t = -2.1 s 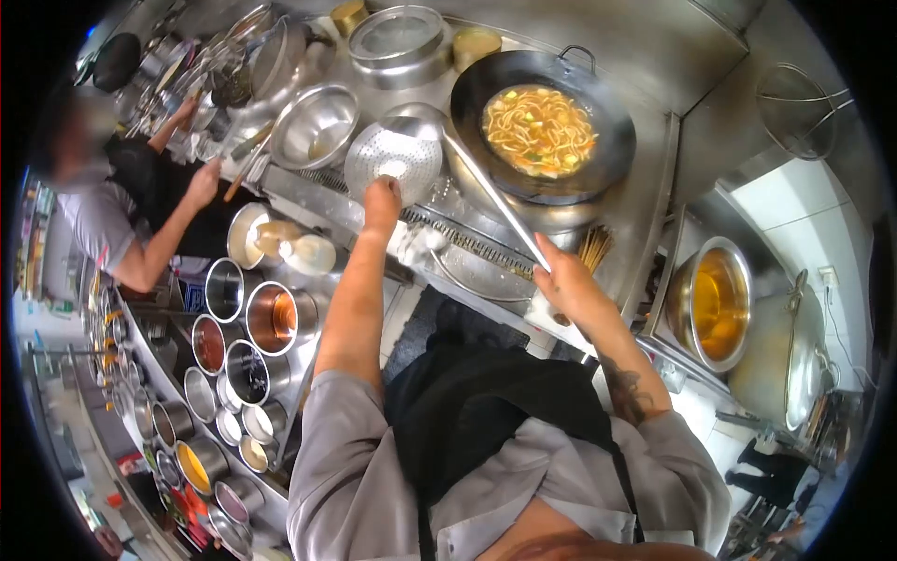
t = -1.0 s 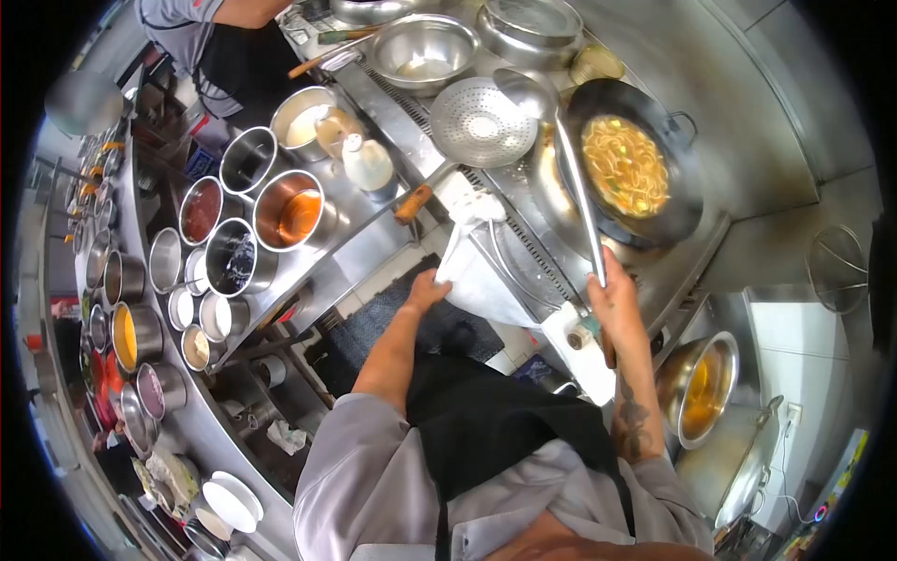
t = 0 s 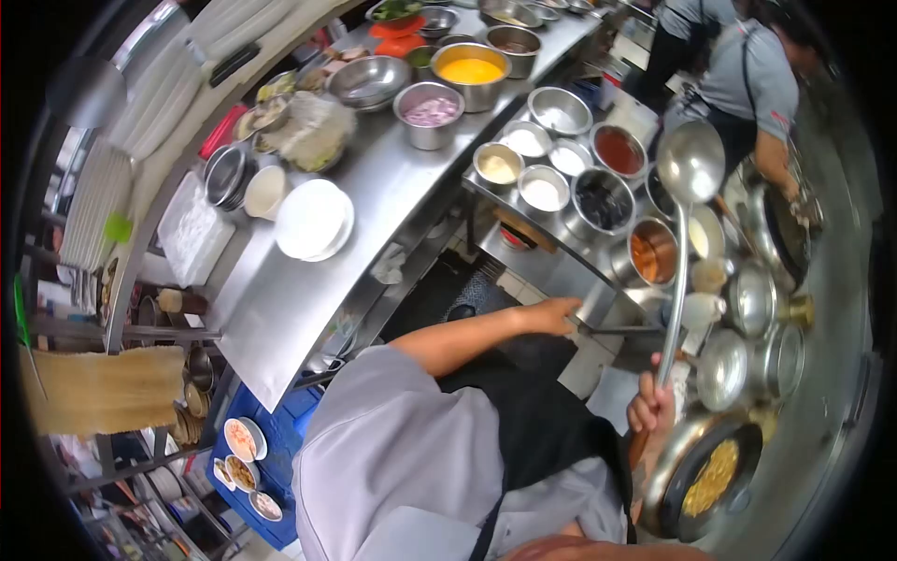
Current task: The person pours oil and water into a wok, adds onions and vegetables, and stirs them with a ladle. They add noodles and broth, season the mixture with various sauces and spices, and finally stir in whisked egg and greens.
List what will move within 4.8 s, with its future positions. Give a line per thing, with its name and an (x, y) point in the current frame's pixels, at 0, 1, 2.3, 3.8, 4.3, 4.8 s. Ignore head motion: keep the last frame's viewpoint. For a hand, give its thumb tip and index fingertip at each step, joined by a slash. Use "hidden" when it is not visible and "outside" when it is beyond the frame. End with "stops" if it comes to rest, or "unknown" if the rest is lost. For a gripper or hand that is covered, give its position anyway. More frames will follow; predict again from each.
long steel ladle with wooden handle: (681, 273) (475, 76) (486, 50) (555, 273) (691, 485) (737, 535)
left hand: (569, 327)/(582, 304) (442, 199)/(442, 177) (447, 197)/(447, 172) (464, 285)/(467, 263) (563, 347)/(571, 331) (622, 357)/(625, 344)
right hand: (662, 388)/(654, 357) (491, 107)/(491, 110) (504, 65)/(492, 69) (587, 345)/(559, 323) (655, 549)/(655, 525) (715, 556)/(725, 541)

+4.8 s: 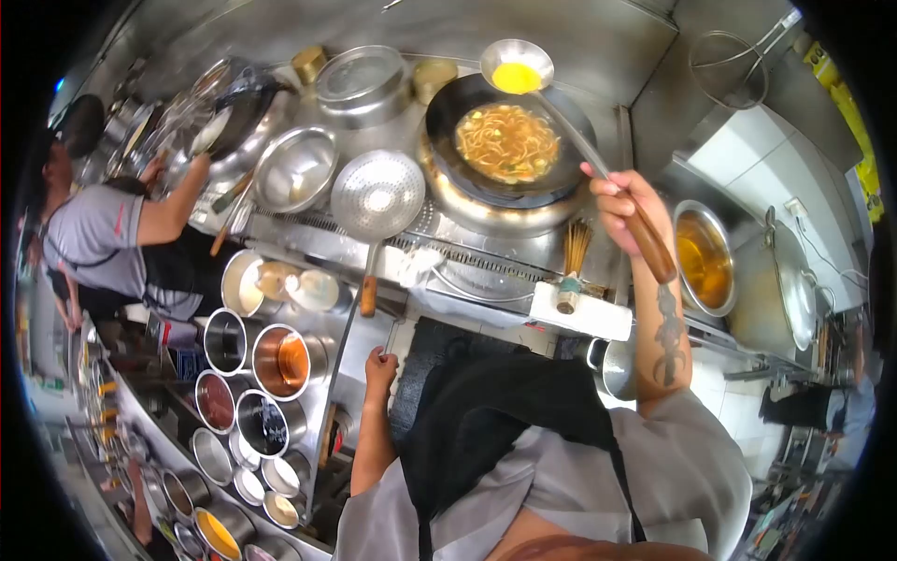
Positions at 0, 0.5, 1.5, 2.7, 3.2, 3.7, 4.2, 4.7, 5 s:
long steel ladle with wooden handle: (577, 143) (593, 123) (569, 117) (598, 149) (595, 114) (605, 130) (612, 143) (624, 146) (582, 182)
left hand: (394, 355)/(383, 347) (507, 194)/(504, 187) (525, 188)/(519, 178) (402, 390)/(402, 398) (402, 380)/(404, 389) (419, 370)/(421, 382) (474, 336)/(468, 345) (554, 355)/(553, 333) (552, 355)/(549, 331)
right hand: (618, 175)/(589, 168) (615, 146)/(599, 141) (575, 136)/(569, 136) (634, 200)/(613, 191) (605, 145)/(596, 139) (619, 167)/(608, 158) (632, 192)/(619, 181) (629, 185)/(626, 162) (609, 229)/(610, 206)

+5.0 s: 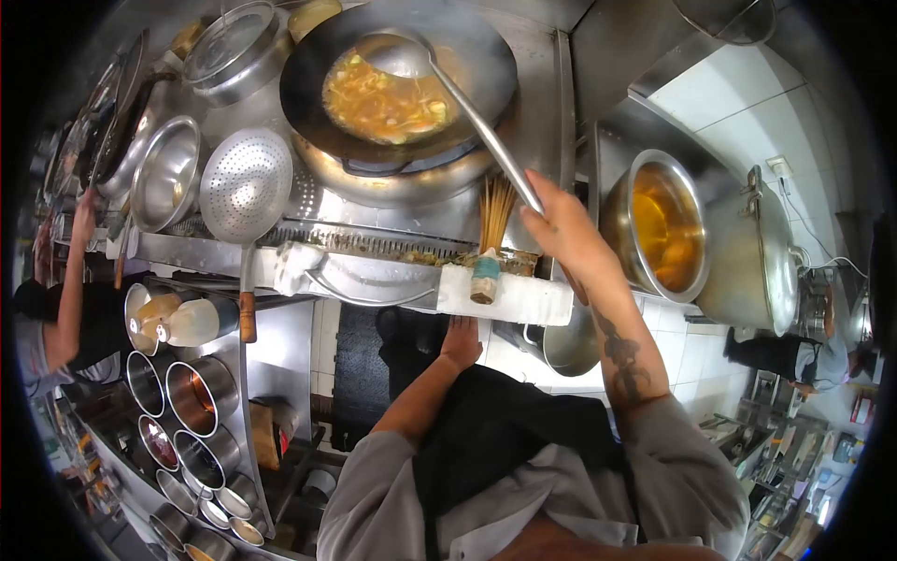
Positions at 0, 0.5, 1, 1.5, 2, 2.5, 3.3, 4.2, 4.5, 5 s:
long steel ladle with wooden handle: (485, 137) (477, 125) (578, 189) hidden hidden hidden hidden hidden hidden hidden
left hand: (479, 340)/(473, 312) (469, 348)/(464, 319) (337, 438)/(331, 433) (318, 552)/(307, 545) outside outside outside outside stops
right hand: (528, 207)/(532, 170) (526, 210)/(528, 171) (561, 261)/(564, 251) (507, 281)/(515, 286) (374, 302)/(385, 291) (325, 468)/(313, 456) (326, 489)/(325, 478) (323, 490)/(320, 477) (326, 489)/(323, 475) (328, 482)/(324, 468)

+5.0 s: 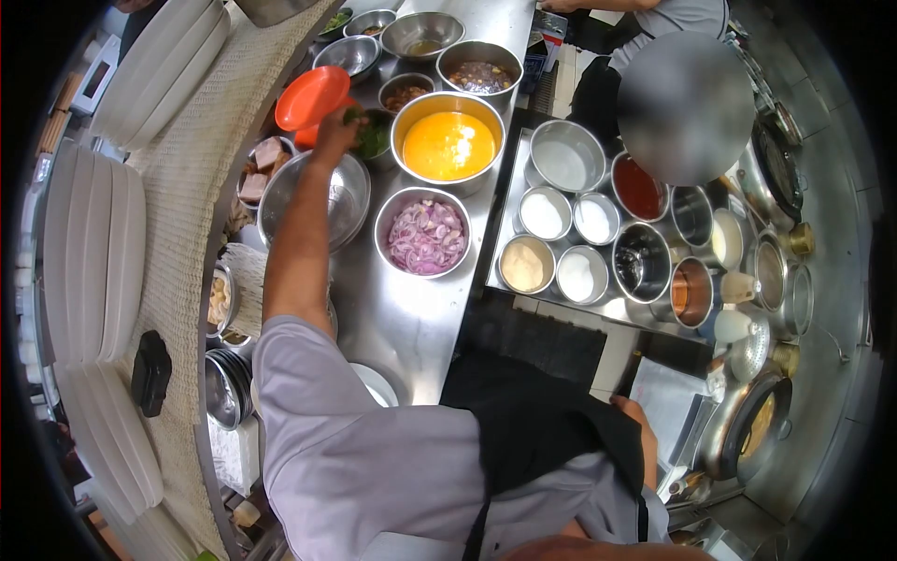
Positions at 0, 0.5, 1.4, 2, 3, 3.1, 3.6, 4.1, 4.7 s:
handful of chopped greens: (353, 118) (345, 116) (703, 365) (775, 428) (782, 431) (785, 436) (749, 390) (788, 418) (832, 455)
left hand: (360, 120)/(362, 112) (354, 115)/(358, 109) (727, 412)/(730, 406) (782, 442)/(783, 441) (790, 440)/(787, 439) (792, 443)/(789, 445) (767, 414)/(765, 415) (680, 370)/(676, 365) (821, 482)/(821, 480)
right hand: (606, 413)/(611, 404) (607, 408)/(613, 395) (618, 502)/(621, 500) (639, 517)/(636, 518) (663, 506)/(664, 507) (666, 506)/(667, 506) (678, 494)/(682, 489) (680, 459)/(687, 444) (660, 526)/(661, 525)

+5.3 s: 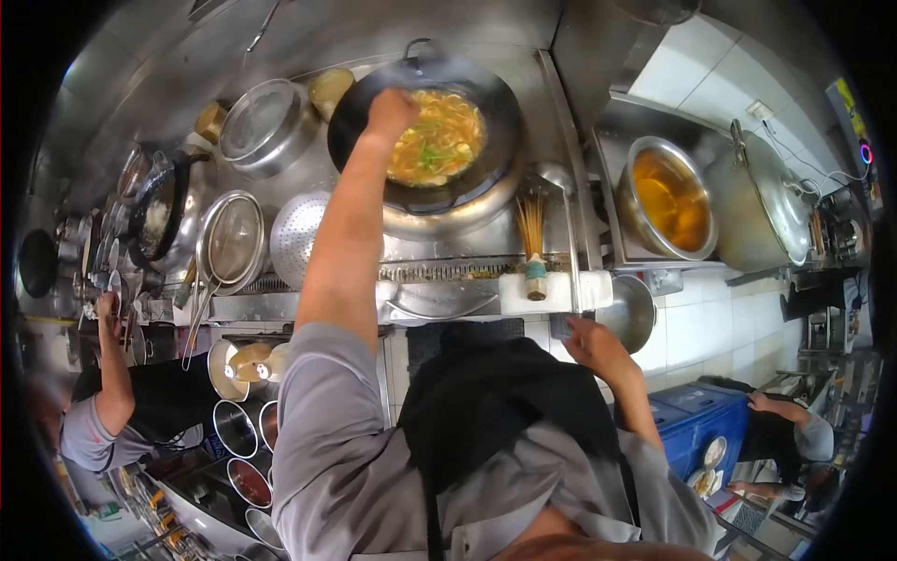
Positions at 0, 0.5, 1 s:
long steel ladle with wooden handle: (572, 252) (571, 243) (597, 194)
small crumpled white cloth: (385, 297) (379, 297) (366, 281)
left hand: (416, 102)/(409, 92) (375, 298)/(360, 272) (370, 285)/(368, 263)
right hand: (570, 345)/(572, 327) (573, 313)/(584, 302) (594, 274)/(602, 264)

